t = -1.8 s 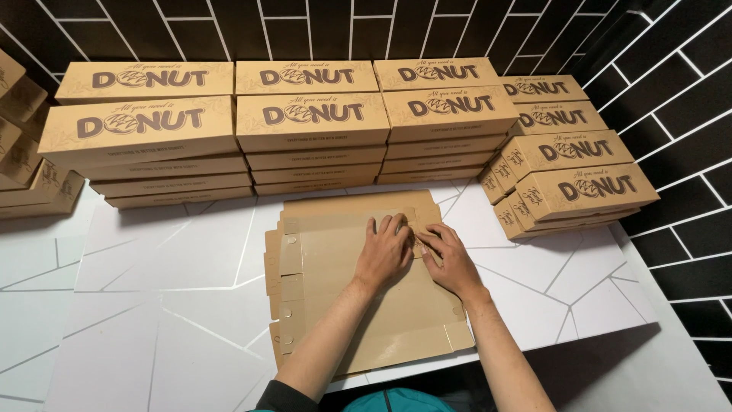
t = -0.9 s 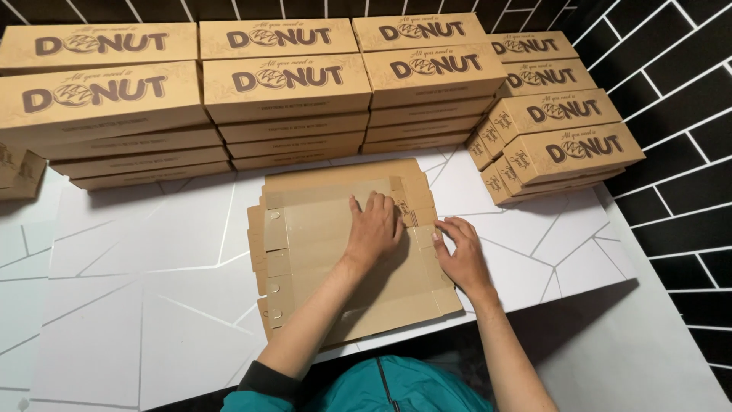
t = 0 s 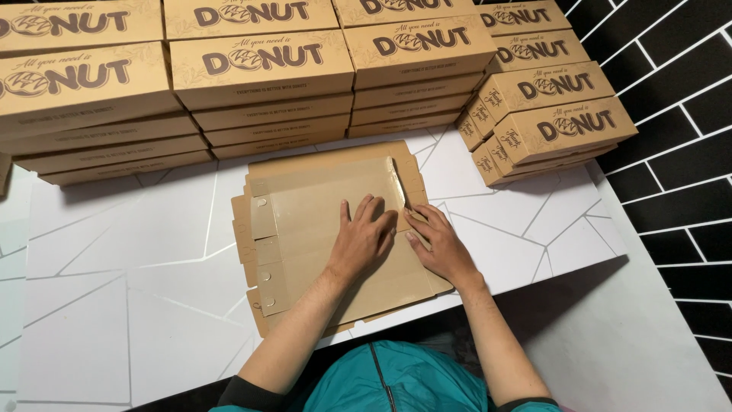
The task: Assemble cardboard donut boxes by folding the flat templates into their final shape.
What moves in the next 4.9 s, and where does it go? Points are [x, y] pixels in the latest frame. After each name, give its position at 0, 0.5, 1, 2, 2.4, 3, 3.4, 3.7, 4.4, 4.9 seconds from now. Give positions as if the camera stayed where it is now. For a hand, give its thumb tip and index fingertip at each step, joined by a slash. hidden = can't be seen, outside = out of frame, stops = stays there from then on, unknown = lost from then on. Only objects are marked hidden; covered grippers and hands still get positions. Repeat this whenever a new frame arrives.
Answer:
left hand: [393, 228]/[395, 218] [391, 231]/[395, 221] [387, 241]/[393, 223] [389, 244]/[406, 215] [387, 245]/[404, 215] [399, 245]/[404, 224] [398, 244]/[403, 228] [398, 245]/[401, 234] [396, 245]/[407, 225] [397, 243]/[403, 225]
right hand: [406, 232]/[403, 217] [410, 230]/[409, 226] [408, 232]/[417, 209] [427, 245]/[431, 228] [420, 253]/[421, 237] [409, 255]/[403, 248] [410, 253]/[407, 247] [407, 251]/[405, 240] [414, 264]/[417, 267] [411, 270]/[410, 250]

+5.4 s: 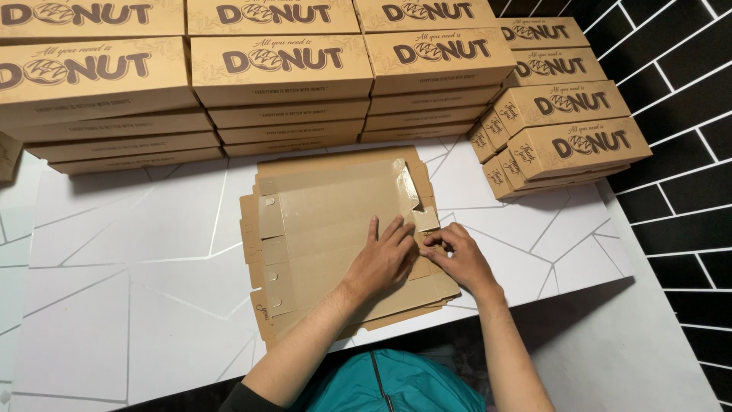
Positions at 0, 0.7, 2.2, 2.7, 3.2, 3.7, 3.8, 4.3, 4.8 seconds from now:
left hand: [414, 256]/[416, 244] [414, 256]/[420, 238] [421, 257]/[417, 247] [419, 269]/[432, 245] [428, 272]/[432, 241] [430, 268]/[431, 241] [432, 279]/[431, 242] [430, 287]/[432, 242] [432, 281]/[431, 243]
right hand: [422, 254]/[426, 244] [425, 272]/[430, 252] [445, 259]/[442, 235] [454, 282]/[457, 267] [454, 283]/[464, 265] [435, 300]/[435, 284] [437, 297]/[434, 282] [436, 282]/[438, 276] [436, 280]/[440, 279]

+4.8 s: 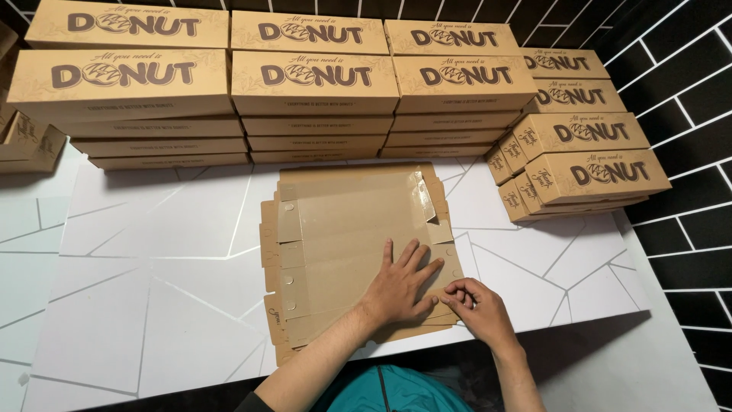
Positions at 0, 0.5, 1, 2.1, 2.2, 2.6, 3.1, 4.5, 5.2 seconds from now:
left hand: [439, 298]/[441, 260] [435, 292]/[441, 261] [438, 303]/[441, 261] [425, 271]/[433, 243] [408, 263]/[416, 233] [307, 213]/[285, 195] [312, 217]/[314, 192] [312, 217]/[321, 191] [315, 214]/[313, 186]
right hand: [443, 297]/[447, 296] [443, 311]/[447, 297] [442, 306]/[449, 296] [436, 301]/[449, 284] [446, 298]/[454, 284] [467, 296]/[468, 278] [381, 240]/[360, 229] [361, 274]/[351, 251] [324, 207]/[319, 186]

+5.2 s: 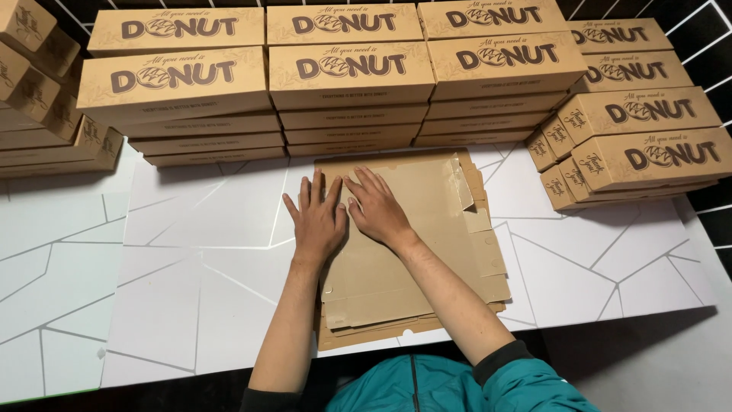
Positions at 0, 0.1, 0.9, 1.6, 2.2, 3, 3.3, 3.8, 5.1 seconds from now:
left hand: [342, 208]/[339, 180] [341, 208]/[338, 180] [334, 221]/[313, 203] [341, 227]/[339, 206] [342, 228]/[342, 212] [342, 259]/[313, 241] [348, 261]/[326, 239] [352, 264]/[344, 241] [350, 260]/[341, 236]
right hand: [350, 201]/[345, 180] [349, 202]/[345, 182] [352, 205]/[350, 195] [353, 227]/[352, 216] [355, 228]/[351, 213] [354, 229]/[367, 224] [356, 233]/[341, 218] [354, 254]/[344, 220] [349, 252]/[344, 220]

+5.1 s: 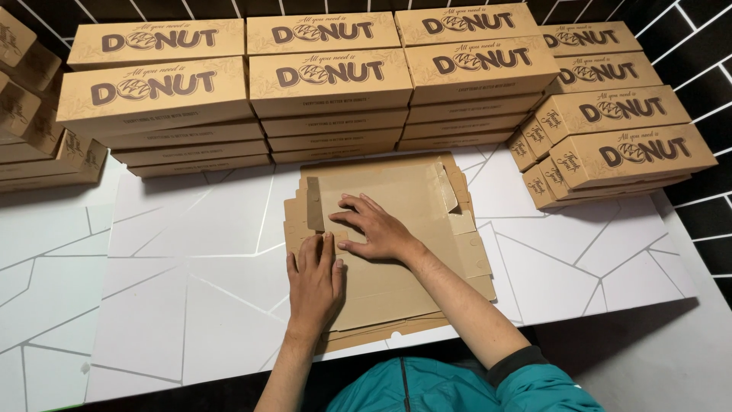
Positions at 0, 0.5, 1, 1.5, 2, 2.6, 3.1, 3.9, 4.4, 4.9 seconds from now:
left hand: [339, 258]/[330, 235] [338, 258]/[333, 240] [336, 259]/[332, 244] [334, 266]/[331, 250] [332, 302]/[302, 283] [341, 293]/[347, 281] [342, 301]/[341, 275] [336, 266]/[335, 263] [363, 308]/[325, 244] [309, 296]/[294, 266]
right hand: [338, 250]/[333, 219] [339, 244]/[334, 220] [339, 244]/[334, 220] [340, 239]/[332, 218] [339, 240]/[330, 219] [337, 242]/[336, 222] [349, 297]/[342, 238] [349, 292]/[343, 238] [351, 253]/[345, 223] [349, 260]/[351, 247]

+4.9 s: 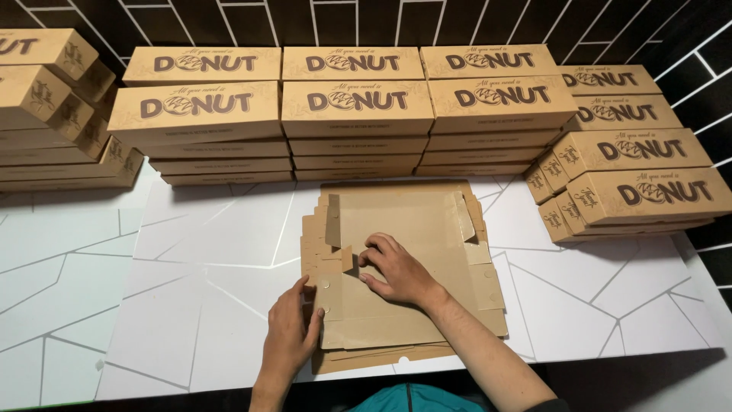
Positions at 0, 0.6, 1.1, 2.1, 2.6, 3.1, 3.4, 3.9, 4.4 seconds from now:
left hand: [320, 309]/[307, 279] [328, 331]/[332, 308] [320, 321]/[335, 314] [355, 332]/[343, 305] [348, 322]/[342, 306] [351, 324]/[343, 306] [353, 324]/[343, 305] [352, 324]/[344, 309] [348, 314]/[341, 308]
right hand: [362, 277]/[364, 264] [356, 295]/[357, 261] [358, 295]/[358, 262] [358, 334]/[355, 256] stops

